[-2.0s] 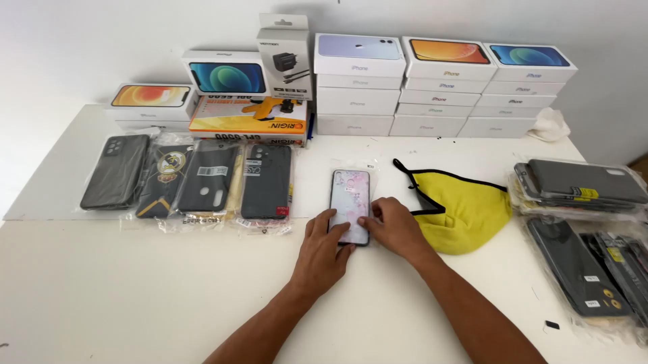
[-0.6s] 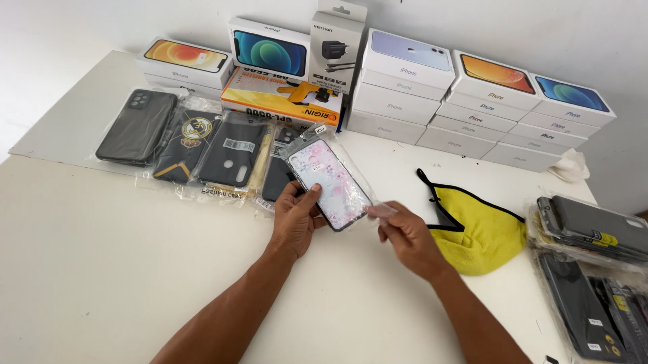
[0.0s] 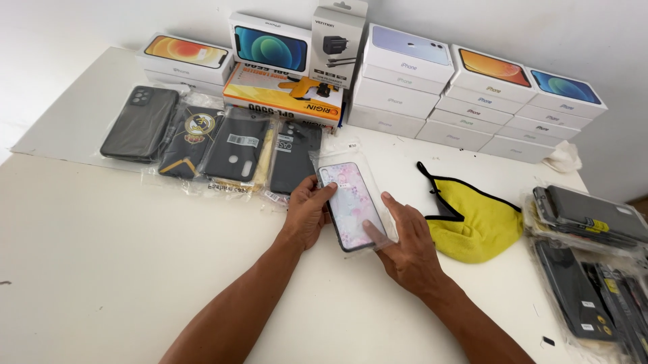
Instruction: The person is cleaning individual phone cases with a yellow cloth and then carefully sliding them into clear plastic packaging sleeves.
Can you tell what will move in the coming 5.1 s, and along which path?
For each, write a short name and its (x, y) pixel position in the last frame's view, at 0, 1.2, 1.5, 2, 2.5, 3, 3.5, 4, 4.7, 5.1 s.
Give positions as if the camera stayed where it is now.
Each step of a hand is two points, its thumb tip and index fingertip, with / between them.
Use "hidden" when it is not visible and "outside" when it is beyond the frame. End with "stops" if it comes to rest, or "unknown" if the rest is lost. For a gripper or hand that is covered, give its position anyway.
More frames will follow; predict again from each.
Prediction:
pink floral phone case: (351, 206) (363, 311) stops
clear plastic sleeve: (350, 197) (365, 208) (358, 205) stops
small white label sticker: (345, 186) (360, 283) (363, 283) (364, 284) (368, 269) (384, 251) (388, 254) (387, 239) hidden hidden
left hand: (336, 181)/(332, 178) (376, 220)/(359, 177) (377, 243)/(365, 207) (387, 251)/(368, 211) (380, 247)/(365, 212) (373, 209)/(374, 201) (386, 255)/(394, 243) (385, 243)/(390, 227) (157, 347)/(217, 343) outside
right hand: (372, 241)/(361, 223) (382, 318)/(373, 304) (373, 301)/(371, 281) (374, 302)/(369, 286) (371, 302)/(370, 280) (396, 254)/(388, 254) (398, 249)/(391, 249) (392, 246)/(396, 234) (366, 263)/(371, 232) (364, 265)/(370, 230)

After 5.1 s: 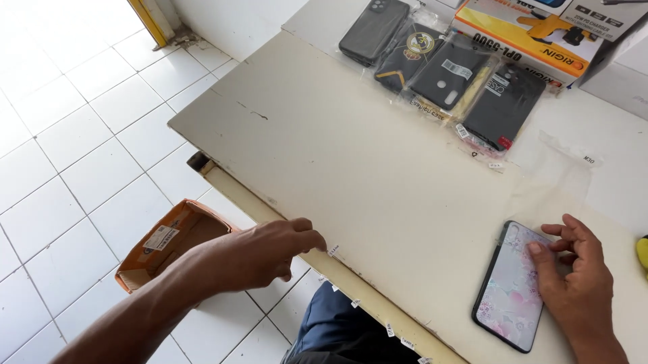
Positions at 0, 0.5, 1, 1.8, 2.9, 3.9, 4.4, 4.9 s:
pink floral phone case: (515, 286) (515, 286) (515, 286) (515, 286) (535, 248) (570, 202) (600, 193) (611, 173)
clear plastic sleeve: (552, 182) (552, 182) (552, 182) (552, 182) (588, 173) (612, 146) (640, 122) (628, 135)
left hand: (281, 269)/(319, 253) (290, 253)/(323, 255) (337, 239)/(347, 217) (500, 197)/(499, 187) (539, 232)/(560, 219) (562, 167)/(543, 138) (603, 140)/(563, 128) (602, 157)/(594, 144)
right hand: (535, 249)/(565, 218) (537, 250)/(566, 220) (537, 248)/(559, 219) (584, 252)/(583, 250) (502, 295)/(525, 264) (553, 235)/(582, 218) (591, 230)/(605, 208) (607, 224)/(632, 203)

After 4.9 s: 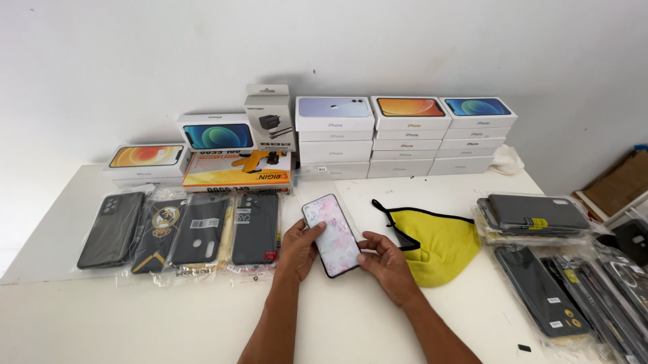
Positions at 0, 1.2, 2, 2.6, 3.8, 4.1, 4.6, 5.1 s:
pink floral phone case: (332, 235) (356, 255) (353, 283) (343, 293) (360, 215) (355, 231) (347, 236) (342, 234)
clear plastic sleeve: (324, 207) (356, 255) (353, 289) (341, 302) (354, 211) (351, 225) (346, 232) (342, 230)
left hand: (325, 225)/(321, 216) (360, 241)/(343, 200) (356, 250)/(360, 235) (355, 259)/(361, 250) (360, 222)/(320, 216) (366, 246)/(354, 226) (354, 272)/(322, 223) (329, 259)/(313, 217)
right hand: (360, 259)/(363, 235) (398, 224)/(390, 223) (392, 235)/(389, 220) (373, 248)/(369, 247) (385, 239)/(391, 238) (372, 256)/(383, 241) (365, 252)/(369, 252) (385, 242)/(392, 232)

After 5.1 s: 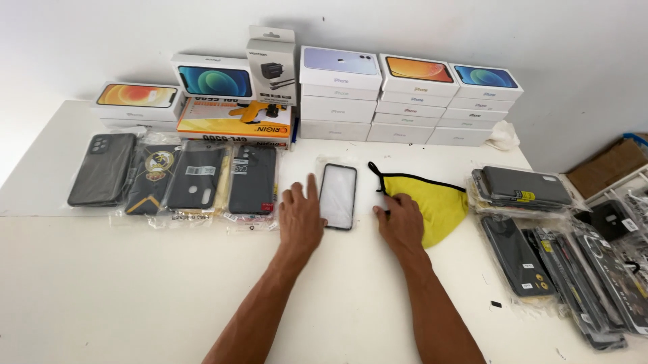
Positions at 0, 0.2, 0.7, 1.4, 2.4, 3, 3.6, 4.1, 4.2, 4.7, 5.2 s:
pink floral phone case: (337, 196) (337, 196) (337, 196) (337, 208) (335, 202) (335, 209) (326, 220) stops
clear plastic sleeve: (337, 192) (337, 192) (337, 192) (337, 204) (335, 198) (339, 206) (330, 217) (327, 222) stops
yellow cloth with black trim: (429, 206) (429, 206) (422, 204) (420, 207) (420, 207) (420, 207) (420, 207) (420, 207) (420, 207) (419, 222) (354, 219)
left hand: (322, 221)/(309, 178) (343, 241)/(343, 227) (325, 232)/(326, 223) (327, 232)/(328, 223) (334, 237)/(330, 235) (325, 230)/(316, 233) (347, 289)/(346, 275) (327, 293)/(321, 259) (329, 291)/(326, 260) (318, 262)/(322, 256) (307, 257)/(313, 262)
right hand: (378, 208)/(385, 199) (385, 208)/(405, 198) (382, 226)/(407, 196) (347, 234)/(345, 238) (346, 234)/(344, 236) (331, 257)/(327, 226) (344, 244)/(332, 241) (375, 220)/(366, 214) (381, 227)/(383, 219) (388, 220)/(387, 214) (314, 232)/(310, 224)

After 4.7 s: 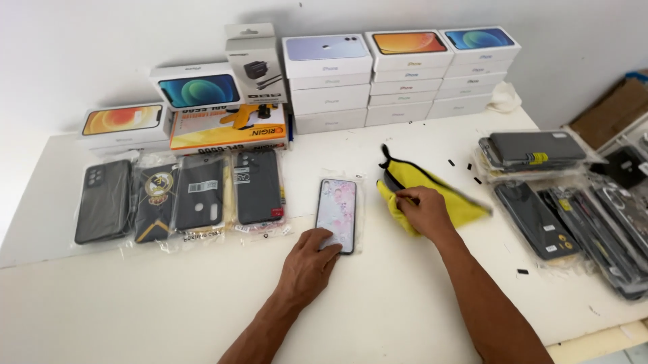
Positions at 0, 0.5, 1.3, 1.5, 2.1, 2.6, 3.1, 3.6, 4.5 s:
pink floral phone case: (336, 215) (336, 215) (336, 215) (336, 215) (334, 216) (327, 189) (307, 195) (335, 213) (323, 215)
clear plastic sleeve: (338, 211) (338, 211) (338, 211) (338, 211) (335, 212) (329, 185) (308, 190) (339, 209) (327, 209)
yellow cloth with black trim: (429, 197) (365, 206) (442, 184) (444, 188) stops
left hand: (335, 254)/(338, 247) (324, 251)/(330, 254) (327, 255)/(330, 253) (328, 253)/(332, 253) (324, 252)/(332, 254) (300, 230)/(287, 216) (298, 232)/(300, 226) (311, 238)/(315, 235) (307, 233)/(313, 240)
right hand: (398, 200)/(396, 195) (326, 224)/(321, 218) (398, 171)/(401, 167) (394, 180)/(404, 175) (341, 215)/(353, 205) (338, 194)/(344, 176) (326, 210)/(319, 219) (340, 250)/(324, 226) (330, 230)/(316, 220)

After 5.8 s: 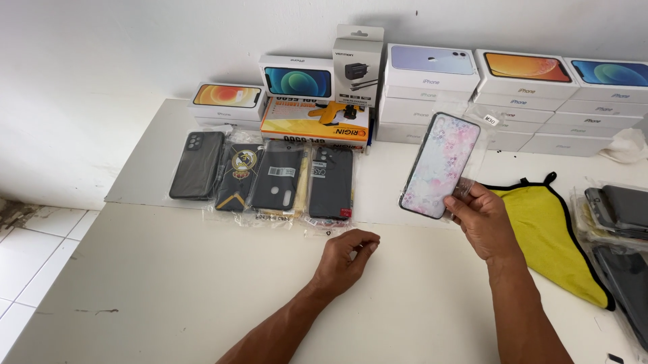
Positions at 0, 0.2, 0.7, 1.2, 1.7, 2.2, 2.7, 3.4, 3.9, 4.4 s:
pink floral phone case: (440, 166) (428, 172) (384, 166) (247, 159) (231, 171) (231, 174) (231, 174) hidden hidden hidden
clear plastic sleeve: (446, 161) (433, 167) (389, 160) (248, 154) (233, 166) (232, 170) (232, 170) hidden hidden hidden
left hand: (374, 245)/(380, 240) (371, 242)/(378, 238) (306, 187)/(307, 183) (160, 212)/(177, 192) (224, 191)/(203, 182) (224, 190)/(205, 179) (217, 192)/(198, 186) (333, 187)/(325, 169) (578, 325)/(588, 307) (598, 334)/(584, 301)
right hand: (443, 199)/(443, 182) (434, 202)/(434, 186) (399, 199)/(399, 177) (257, 175)/(264, 159) (233, 191)/(246, 178) (329, 182)/(348, 168) (322, 182)/(350, 167) (426, 283)/(423, 258) (567, 331)/(563, 315) (623, 320)/outside

